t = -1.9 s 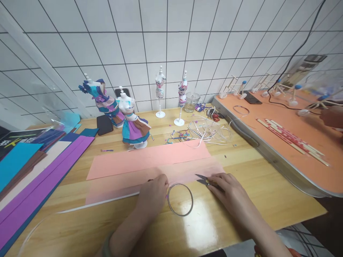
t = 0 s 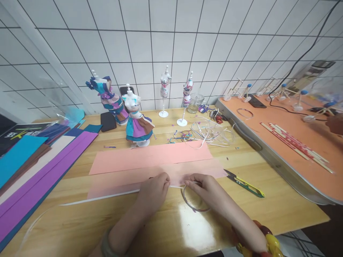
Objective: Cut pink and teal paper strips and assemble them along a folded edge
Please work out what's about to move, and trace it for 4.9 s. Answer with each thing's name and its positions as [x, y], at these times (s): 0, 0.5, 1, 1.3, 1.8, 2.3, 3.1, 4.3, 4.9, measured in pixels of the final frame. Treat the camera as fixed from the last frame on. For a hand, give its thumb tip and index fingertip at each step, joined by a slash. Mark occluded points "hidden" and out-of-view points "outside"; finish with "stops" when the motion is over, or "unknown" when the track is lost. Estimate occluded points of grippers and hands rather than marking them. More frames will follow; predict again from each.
thin roll of double-sided tape: [196, 197] [206, 195] [211, 194] [211, 193] [212, 193] [213, 194] [213, 193] [217, 191] [218, 189]
right hand: [186, 181]/[184, 186] [194, 183]/[200, 193] [198, 181]/[204, 189] [197, 181]/[200, 187] [199, 180]/[199, 184] [200, 181]/[201, 187] [200, 181]/[201, 185] [204, 180]/[209, 184] [203, 179]/[209, 183]

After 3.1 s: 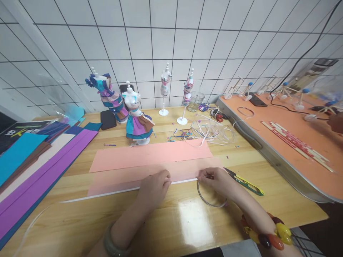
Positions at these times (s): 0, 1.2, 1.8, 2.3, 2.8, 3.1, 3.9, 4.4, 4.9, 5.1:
yellow and black thread snips: [245, 183] [245, 183] [245, 183] [245, 183] [245, 183] [245, 183] [245, 183] [245, 183] [245, 172] [253, 168]
left hand: [167, 181]/[169, 181] [167, 181]/[169, 181] [167, 182]/[168, 181] [167, 181]/[169, 181] [167, 182]/[169, 181] [167, 181]/[168, 181] [187, 183]/[195, 179] [189, 183]/[199, 178] [191, 187]/[199, 179] [189, 188]/[198, 179]
right hand: [200, 179]/[201, 183] [204, 178]/[209, 182] [203, 177]/[209, 181] [204, 177]/[209, 180] [204, 177]/[208, 180] [205, 177]/[209, 180] [206, 178]/[209, 180] [205, 175]/[213, 181] [233, 170]/[233, 178] [236, 170]/[236, 174]

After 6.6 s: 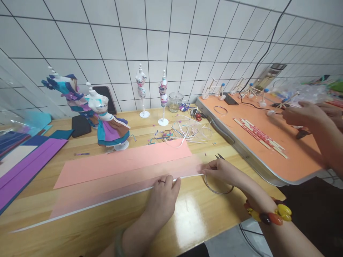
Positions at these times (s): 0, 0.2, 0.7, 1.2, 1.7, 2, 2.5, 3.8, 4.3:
left hand: [167, 190]/[178, 180] [166, 190]/[178, 180] [166, 190]/[177, 180] [167, 190]/[178, 180] [173, 189]/[179, 180] [184, 192]/[183, 178] [184, 193]/[182, 179] [183, 192]/[181, 178] [146, 208]/[147, 200]
right hand: [201, 172]/[208, 179] [205, 171]/[210, 177] [206, 169]/[209, 174] [207, 169]/[209, 173] [207, 169]/[208, 169] [207, 170]/[208, 167] [215, 169]/[215, 167] [201, 186]/[199, 172] [200, 191]/[198, 175]

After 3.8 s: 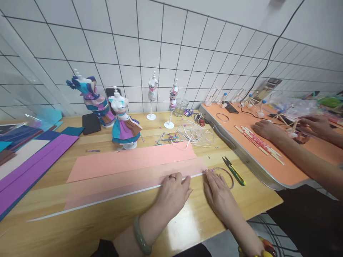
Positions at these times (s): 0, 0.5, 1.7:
left hand: [190, 191]/[188, 178] [157, 203]/[156, 196] [12, 233]/[17, 233]
right hand: [206, 186]/[204, 172] [204, 191]/[203, 175] [111, 233]/[102, 209]

